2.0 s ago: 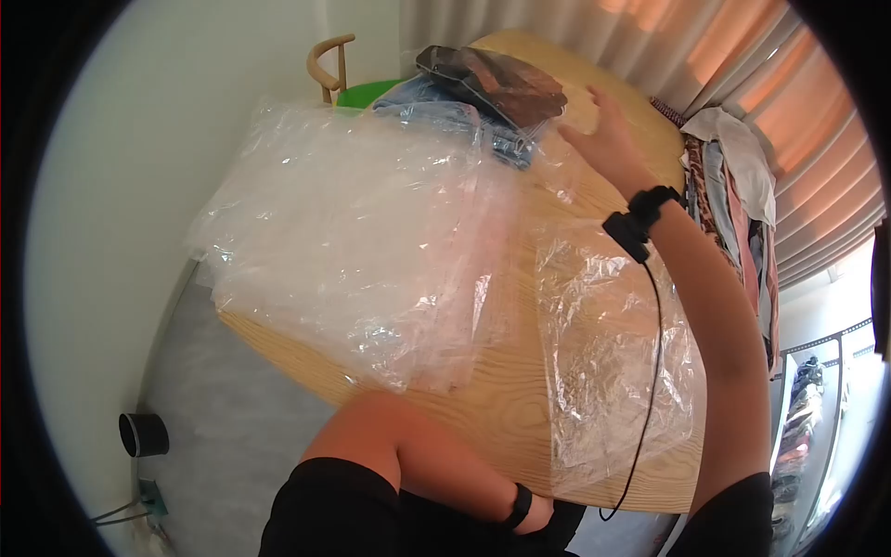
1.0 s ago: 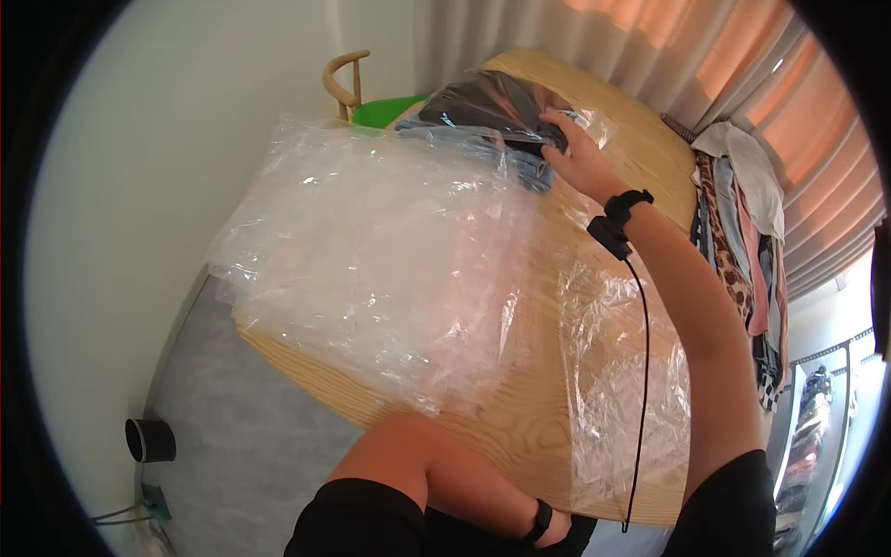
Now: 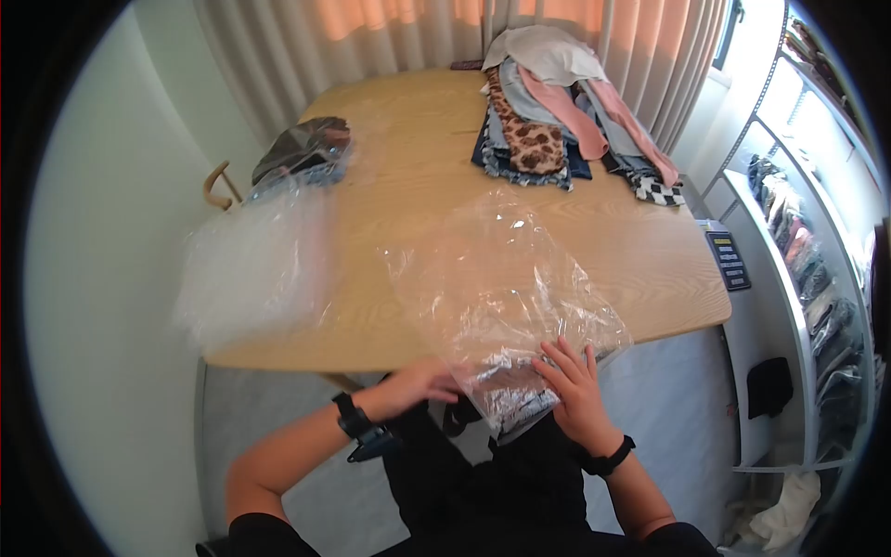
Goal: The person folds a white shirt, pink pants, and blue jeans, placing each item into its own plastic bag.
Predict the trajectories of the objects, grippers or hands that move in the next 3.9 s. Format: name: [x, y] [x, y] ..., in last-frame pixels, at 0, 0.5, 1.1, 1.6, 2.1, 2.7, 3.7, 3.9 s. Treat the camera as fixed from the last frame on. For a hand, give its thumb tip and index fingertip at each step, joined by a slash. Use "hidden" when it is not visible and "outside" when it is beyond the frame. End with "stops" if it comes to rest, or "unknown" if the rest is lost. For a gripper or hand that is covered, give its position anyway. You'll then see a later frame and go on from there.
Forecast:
clear plastic bag: [504, 306] [466, 351] [453, 324] [234, 222] [256, 264] [269, 276] hidden hidden
left hand: [449, 359]/[470, 367] [335, 299]/[354, 291] [294, 281]/[338, 267] [212, 276]/[211, 268] [206, 284]/[208, 285] [212, 315]/[201, 305] [348, 358]/[330, 328] [380, 366]/[371, 341]
right hand: [546, 384]/[536, 363] [528, 400]/[502, 394] [490, 394]/[483, 397] [529, 319]/[532, 281] [522, 327]/[525, 299] [522, 320]/[525, 294] stops

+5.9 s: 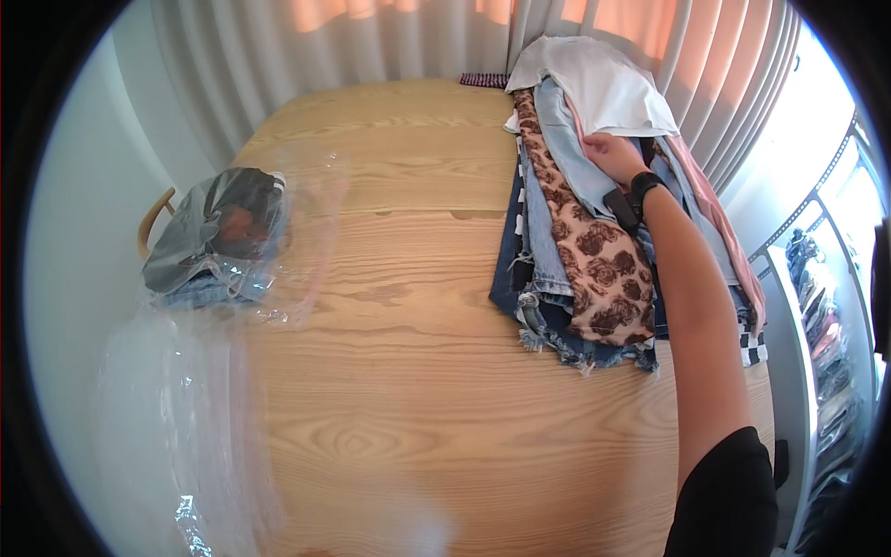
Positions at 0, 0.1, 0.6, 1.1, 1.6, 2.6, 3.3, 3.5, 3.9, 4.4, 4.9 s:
white T-shirt: hidden [600, 82] [687, 251] outside outside hidden outside outside outside outside outside

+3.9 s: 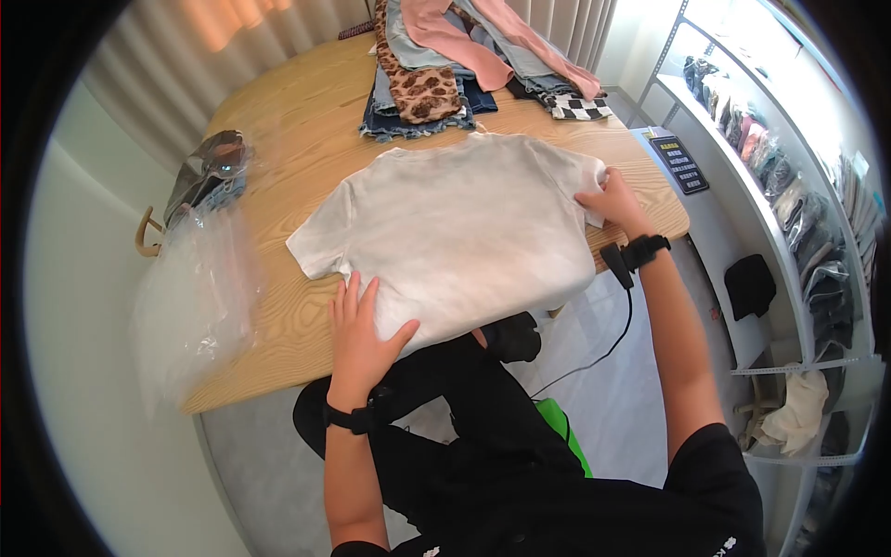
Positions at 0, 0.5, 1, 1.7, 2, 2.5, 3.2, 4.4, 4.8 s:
white T-shirt: [459, 234] [436, 241] [431, 247] [468, 243] [464, 245] [459, 243] [459, 241] [465, 262] [469, 240]
left hand: [412, 324]/[374, 282] [405, 325]/[369, 286] [284, 262]/[295, 259] [400, 232]/[390, 206] [409, 240]/[388, 212] [380, 199]/[367, 203] [385, 284]/[373, 253] [306, 288]/[340, 282] [365, 219]/[338, 212]
right hand: [582, 192]/[608, 168] [521, 219]/[513, 157] [523, 231]/[527, 197] [524, 187]/[528, 152] [529, 229]/[529, 189] [524, 231]/[534, 195] [534, 232]/[536, 206] [642, 218]/[610, 203] [556, 188]/[571, 174]

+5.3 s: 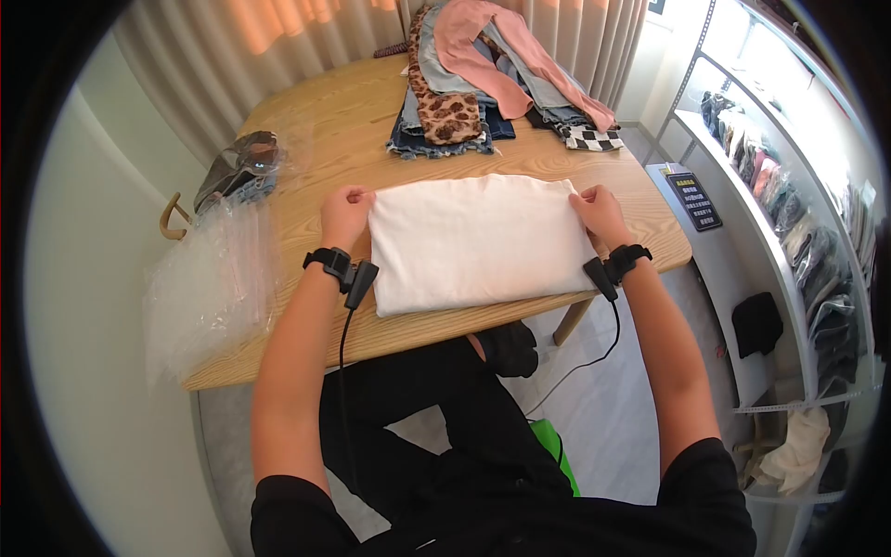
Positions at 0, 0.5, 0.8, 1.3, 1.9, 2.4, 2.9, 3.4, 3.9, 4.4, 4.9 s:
clear plastic bag: hidden hidden hidden hidden hidden hidden [192, 286] [321, 196] [383, 210] [551, 204] [611, 216]
white T-shirt: [480, 244] [483, 245] [487, 252] [451, 245] [421, 259] [430, 276] [441, 335] [505, 354] [554, 327] [585, 330] [650, 340]
left hand: [374, 196]/[366, 195] [449, 315]/[432, 288] [469, 337]/[461, 298] [376, 285]/[409, 271] [383, 295]/[355, 272] [266, 279]/[251, 264] [191, 287]/[190, 275] [276, 253]/[275, 243] [360, 298]/[362, 286] [504, 309]/[511, 285] [573, 282]/[574, 244]
right hand: [572, 199]/[582, 207] [581, 244]/[586, 240] [592, 253]/[590, 243] [464, 230]/[470, 196] [445, 295]/[453, 250] [476, 261]/[484, 227] [502, 359]/[486, 341] [568, 341]/[541, 316] [642, 327]/[603, 303] [668, 352]/[643, 324] [718, 373]/[694, 336]

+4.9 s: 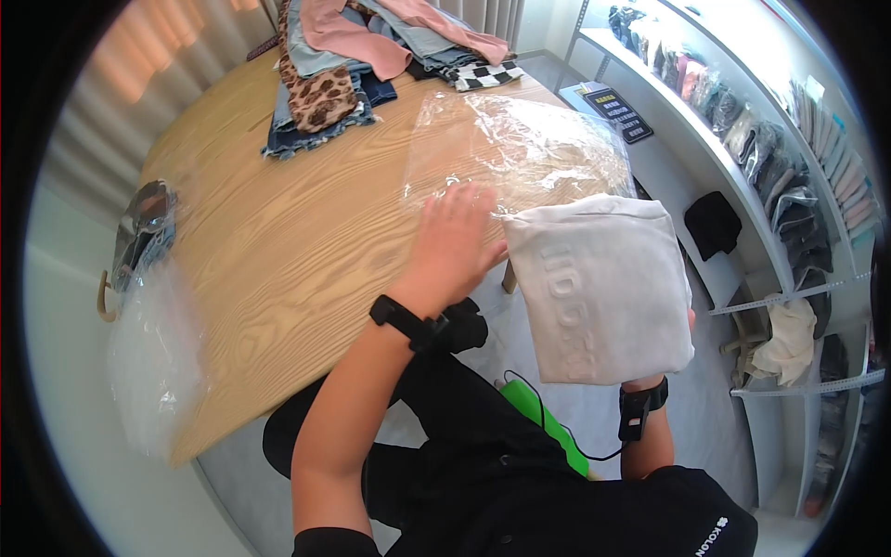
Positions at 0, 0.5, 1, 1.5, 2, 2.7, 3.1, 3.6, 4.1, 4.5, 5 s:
clear plastic bag: [518, 156] [383, 256] [376, 250] [387, 244] [382, 252] [379, 263] [360, 268] [387, 260] [375, 320] [253, 276] [66, 255]
white T-shirt: [600, 288] [570, 275] [557, 296] [506, 327] [478, 301] [374, 229] [337, 217] [350, 228] [346, 307] [263, 245] [88, 207]
left hand: [491, 244]/[481, 200] [420, 300]/[397, 257] [377, 334]/[373, 300] [366, 310]/[362, 284] [377, 361]/[353, 349] [408, 381]/[410, 378] [426, 399]/[423, 396] [391, 365]/[410, 359] [464, 434]/[469, 417] [342, 359]/[331, 306] [266, 236]/[276, 249]
right hand: [690, 308]/[651, 270] [664, 294]/[628, 258] [655, 306]/[609, 277] [612, 342]/[553, 290] [548, 343]/[508, 311] [387, 269]/[373, 262] [376, 271]/[364, 244] [555, 296]/[532, 287] [457, 296]/[445, 298] [257, 215]/[262, 198] [63, 165]/[66, 168]

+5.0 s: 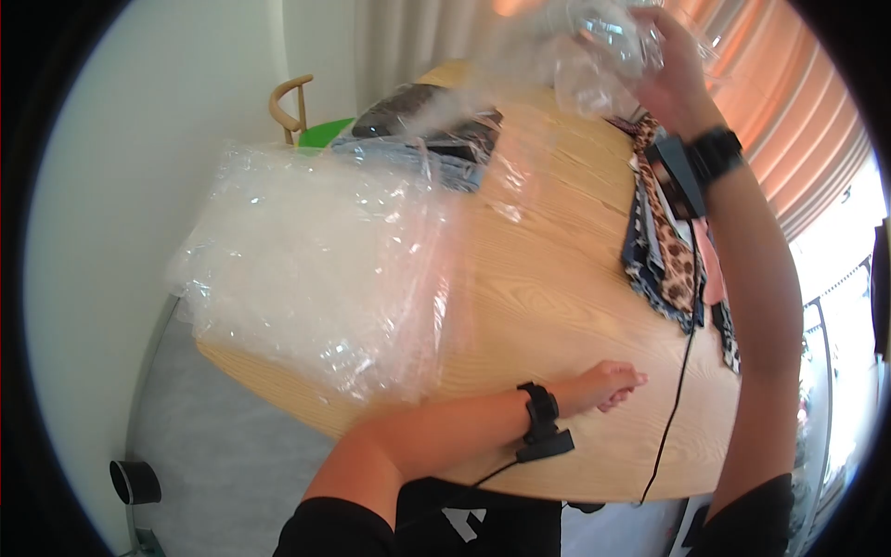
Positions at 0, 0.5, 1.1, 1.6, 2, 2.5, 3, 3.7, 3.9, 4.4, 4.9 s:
clear plastic bag: [543, 63] [446, 104] [492, 120] stops
white T-shirt: [522, 56] [437, 99] [465, 103] stops
pink pants: [711, 265] [711, 265] [706, 175] [748, 209] [751, 330] [739, 446] [756, 445] [623, 408] [607, 408] [579, 423] [622, 422]
left hand: [644, 381]/[634, 393] [636, 364]/[637, 375] [633, 366]/[639, 366] [631, 374]/[634, 368] [645, 374]/[638, 372] [712, 341]/[681, 335] [682, 264]/[685, 252] [474, 427]/[466, 404] [452, 437]/[442, 407] [466, 512]/[447, 492] [672, 369]/[673, 342]
right hand: [635, 10]/[608, 6] [503, 105]/[500, 113] [699, 258]/[704, 247] [728, 299]/[726, 300] outside unknown

